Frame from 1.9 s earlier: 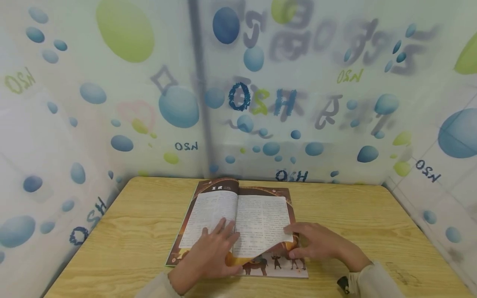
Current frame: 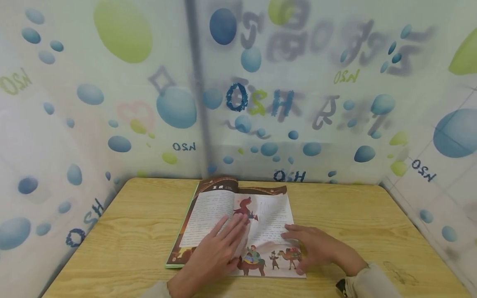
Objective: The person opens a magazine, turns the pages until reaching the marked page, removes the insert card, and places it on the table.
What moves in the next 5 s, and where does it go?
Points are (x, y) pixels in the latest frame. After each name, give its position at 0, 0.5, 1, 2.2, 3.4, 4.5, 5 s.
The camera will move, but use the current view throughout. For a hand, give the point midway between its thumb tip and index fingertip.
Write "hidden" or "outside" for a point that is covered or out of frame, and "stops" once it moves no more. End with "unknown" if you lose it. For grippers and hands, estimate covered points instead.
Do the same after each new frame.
left hand: (239, 242) (236, 247) (231, 252) (231, 249) (237, 256) (235, 250) (244, 249)
right hand: (283, 253) (284, 253) (284, 253) (284, 253) (279, 245) (284, 232) (289, 220)

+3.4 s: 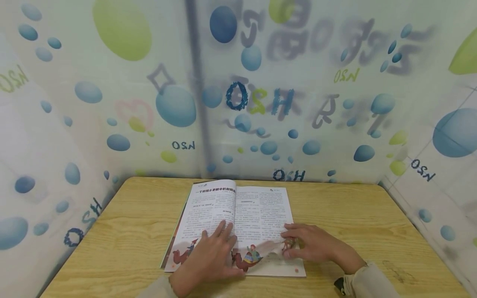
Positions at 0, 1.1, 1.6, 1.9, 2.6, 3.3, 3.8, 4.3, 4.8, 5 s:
left hand: (236, 255) (235, 249) (244, 248) (245, 250) (237, 256) (233, 256) (232, 252) (232, 251) unknown
right hand: (279, 244) (284, 232) (289, 219) (288, 221) (284, 252) (284, 252) unknown

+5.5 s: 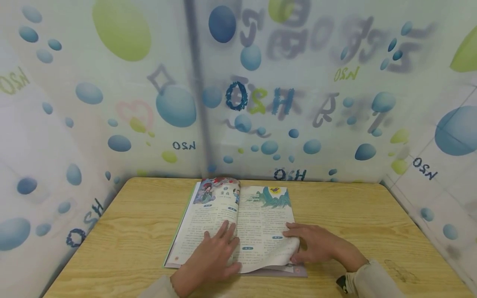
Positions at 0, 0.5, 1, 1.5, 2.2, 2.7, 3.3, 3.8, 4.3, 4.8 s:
left hand: (236, 252) (238, 257) (238, 254) (237, 251) (250, 253) (249, 254) (239, 255) (235, 257) (230, 255) (229, 253)
right hand: (283, 247) (282, 246) (283, 244) (286, 239) (288, 221) (289, 220) (283, 239) (284, 253) stops

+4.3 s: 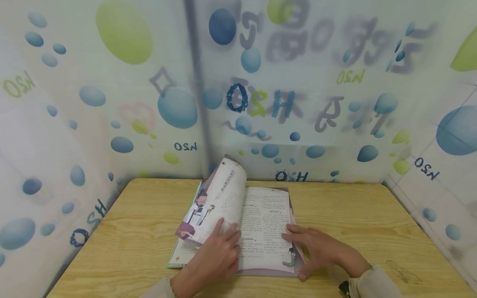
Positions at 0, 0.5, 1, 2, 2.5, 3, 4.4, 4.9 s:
left hand: (231, 256) (230, 253) (230, 252) (235, 260) (234, 262) (234, 261) (250, 251) (241, 253)
right hand: (285, 255) (285, 255) (285, 253) (281, 248) (281, 242) (279, 240) (286, 217) (287, 222)

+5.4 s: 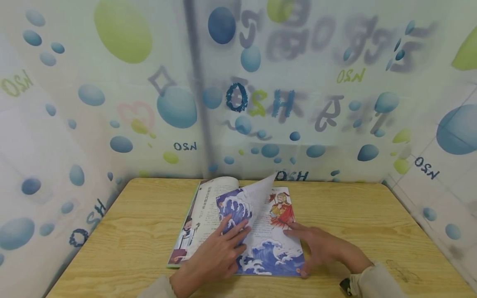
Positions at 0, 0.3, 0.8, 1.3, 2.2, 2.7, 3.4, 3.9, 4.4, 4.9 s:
left hand: (237, 254) (233, 255) (233, 252) (233, 251) (237, 258) (237, 257) (236, 256) (238, 252) (246, 249) (242, 250)
right hand: (286, 251) (286, 252) (286, 251) (286, 251) (283, 246) (283, 244) (283, 240) (289, 218) (295, 212) (284, 219)

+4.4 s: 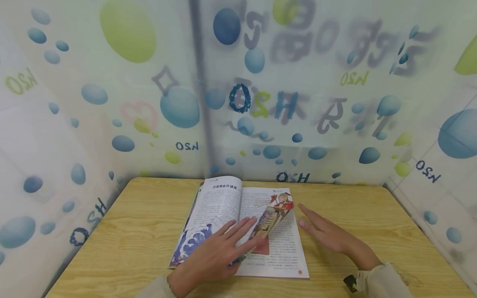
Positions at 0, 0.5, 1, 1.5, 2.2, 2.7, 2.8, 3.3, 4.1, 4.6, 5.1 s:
pink insert card with duck picture: (260, 244) (260, 244) (260, 244) (260, 244) (260, 244) (260, 244) (260, 244) (260, 244) (260, 226) (259, 225) (263, 223)
left hand: (248, 250) (244, 251) (239, 253) (238, 254) (235, 252) stops
right hand: (296, 213) (285, 221) (280, 247) (280, 247) (280, 247) (278, 244) (277, 240) (261, 227) (252, 228) (250, 226) (250, 222)

